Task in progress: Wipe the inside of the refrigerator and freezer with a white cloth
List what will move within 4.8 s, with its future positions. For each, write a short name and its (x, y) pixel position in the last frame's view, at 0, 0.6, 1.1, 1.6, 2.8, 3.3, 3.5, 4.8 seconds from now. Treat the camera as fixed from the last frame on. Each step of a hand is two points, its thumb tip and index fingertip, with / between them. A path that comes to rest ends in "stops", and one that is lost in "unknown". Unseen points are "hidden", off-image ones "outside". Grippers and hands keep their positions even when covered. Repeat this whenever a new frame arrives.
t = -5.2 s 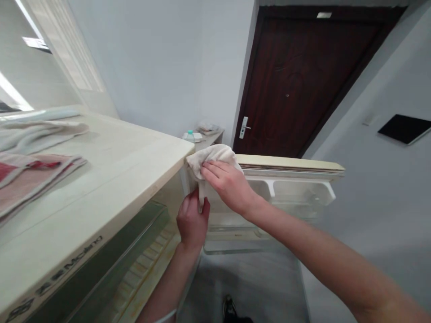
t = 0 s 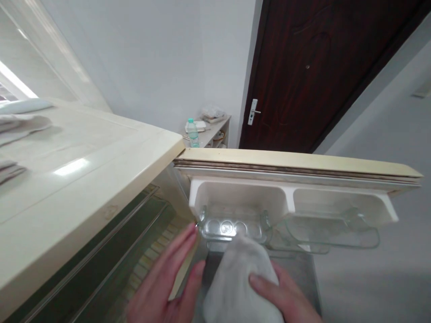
white cloth: (239, 283) (258, 196) (222, 198) (235, 194) (214, 219) (283, 265) (384, 288) (295, 218)
left hand: (197, 268)/(200, 238) (226, 154)/(226, 155) (225, 155)/(225, 153) stops
right hand: (252, 277)/(240, 265) (259, 192)/(263, 185) (210, 205)/(199, 197) (241, 205)/(233, 203) (222, 235)/(221, 239) (306, 266)/(295, 259) (387, 252)/(359, 240) (304, 220)/(292, 221)

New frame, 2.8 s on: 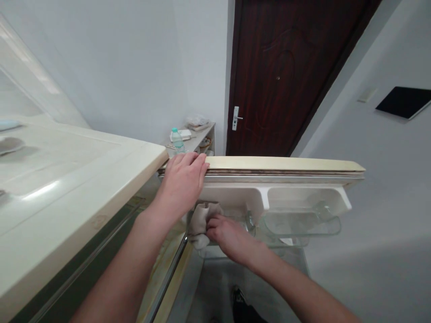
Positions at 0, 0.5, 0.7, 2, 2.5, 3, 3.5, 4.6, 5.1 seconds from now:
white cloth: (202, 223) (263, 252) (333, 253) (274, 211) (308, 216) (311, 220) (365, 202) (308, 231) (265, 217)
right hand: (211, 236)/(211, 241) (279, 248)/(273, 245) (332, 225)/(318, 220) (280, 211)/(272, 214) (315, 229)/(303, 233) (328, 245)/(305, 238) (381, 230)/(357, 219) (302, 229)/(304, 225) (258, 213)/(254, 212)

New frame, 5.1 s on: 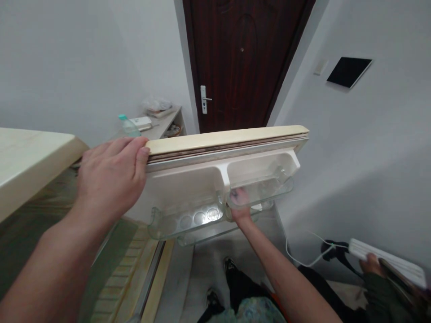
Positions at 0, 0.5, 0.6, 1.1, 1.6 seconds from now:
white cloth: (236, 196) (262, 187) (260, 187) (244, 201) (274, 227)
right hand: (228, 193)/(226, 193) (256, 188)/(252, 185) (258, 190)/(253, 184) (241, 212)/(232, 212) (281, 234)/(283, 227)

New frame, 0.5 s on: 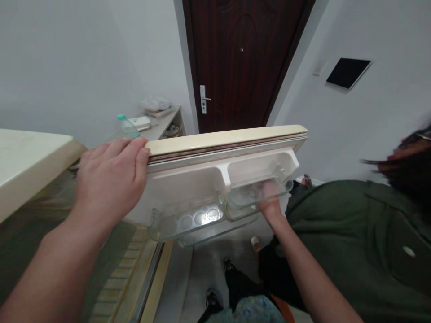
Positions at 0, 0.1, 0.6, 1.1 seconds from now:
white cloth: (263, 188) (260, 188) (244, 203) (275, 228)
right hand: (257, 189)/(252, 186) (258, 191)/(253, 185) (241, 214)/(232, 213) (282, 235)/(284, 229)

